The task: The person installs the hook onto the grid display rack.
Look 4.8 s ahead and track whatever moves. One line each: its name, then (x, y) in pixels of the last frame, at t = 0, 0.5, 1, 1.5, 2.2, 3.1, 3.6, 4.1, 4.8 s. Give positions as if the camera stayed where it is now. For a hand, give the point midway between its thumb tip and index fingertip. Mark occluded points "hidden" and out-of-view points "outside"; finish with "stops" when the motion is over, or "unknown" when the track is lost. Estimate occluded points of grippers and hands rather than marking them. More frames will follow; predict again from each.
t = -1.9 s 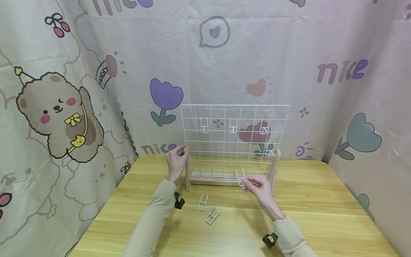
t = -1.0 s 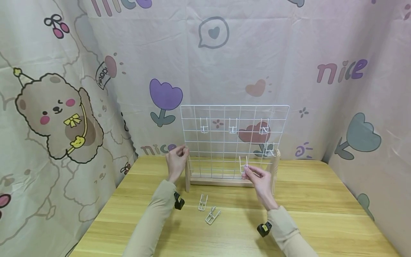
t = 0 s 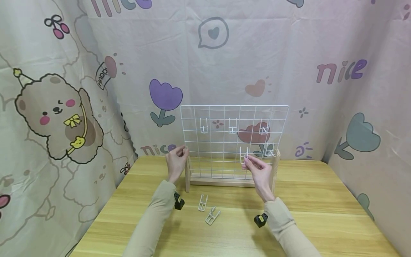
white wire hook: (244, 157) (245, 152) (245, 148) (246, 147) (245, 147) (244, 150) stops
right hand: (243, 159) (243, 155) (243, 150) (244, 148) (243, 150) (243, 152) stops

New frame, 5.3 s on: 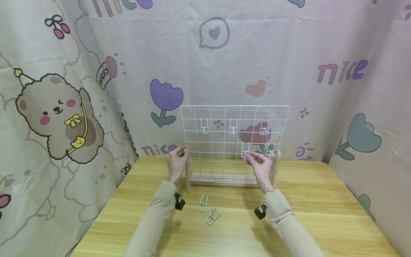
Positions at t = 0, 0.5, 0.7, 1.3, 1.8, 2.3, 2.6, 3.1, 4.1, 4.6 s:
white wire hook: (213, 217) (213, 217) (213, 217) (213, 217) (213, 217) (213, 217) (213, 217) (215, 216) (230, 214) (229, 214)
right hand: (244, 154) (245, 155) (245, 155) (244, 161) (226, 186) (208, 209) (207, 212) (210, 212) (226, 209) (228, 213)

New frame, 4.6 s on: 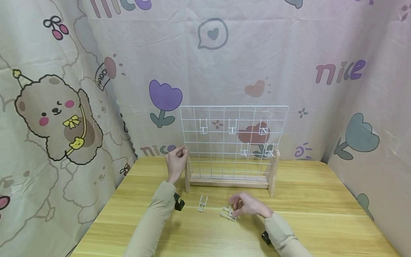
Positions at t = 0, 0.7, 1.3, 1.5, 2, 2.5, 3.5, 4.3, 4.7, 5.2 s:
white wire hook: (229, 214) (229, 214) (229, 214) (230, 214) (230, 214) (230, 210) (223, 198) (221, 190) (220, 184) (220, 176)
right hand: (228, 213) (227, 214) (229, 216) (230, 217) (230, 218) (229, 215) (222, 202) (219, 193) (218, 187) (217, 179)

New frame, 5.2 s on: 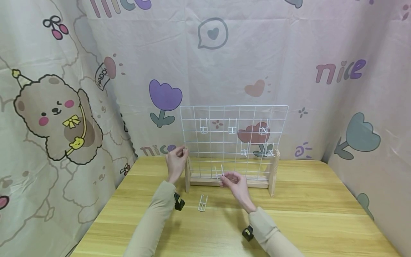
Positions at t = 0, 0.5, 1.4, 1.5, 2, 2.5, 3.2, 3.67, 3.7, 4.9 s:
white wire hook: (220, 176) (219, 167) (218, 156) (217, 155) (217, 149) stops
right hand: (218, 179) (216, 170) (215, 159) (214, 158) (214, 153) (214, 150) (214, 153) (214, 154) (214, 154) (214, 158)

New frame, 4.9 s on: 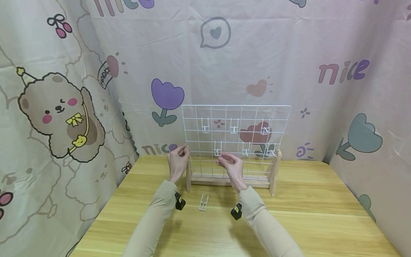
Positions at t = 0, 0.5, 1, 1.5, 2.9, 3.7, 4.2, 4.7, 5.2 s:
white wire hook: (204, 203) (204, 203) (204, 203) (203, 204) (219, 209) stops
right hand: (216, 157) (216, 160) (200, 188) (198, 199) (214, 206) (216, 209) (217, 210) stops

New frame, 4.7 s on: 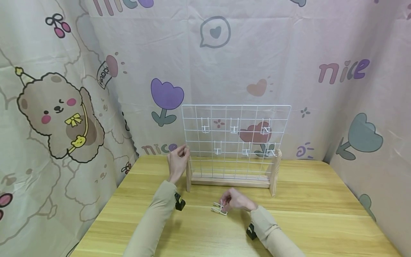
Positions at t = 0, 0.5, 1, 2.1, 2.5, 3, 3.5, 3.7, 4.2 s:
white wire hook: (220, 208) (219, 209) (219, 211) (212, 193) (212, 189) (214, 186) (218, 181) (219, 180) (221, 177)
right hand: (218, 211) (218, 212) (218, 213) (211, 198) (210, 195) (213, 189) (215, 185) (216, 184) (217, 180)

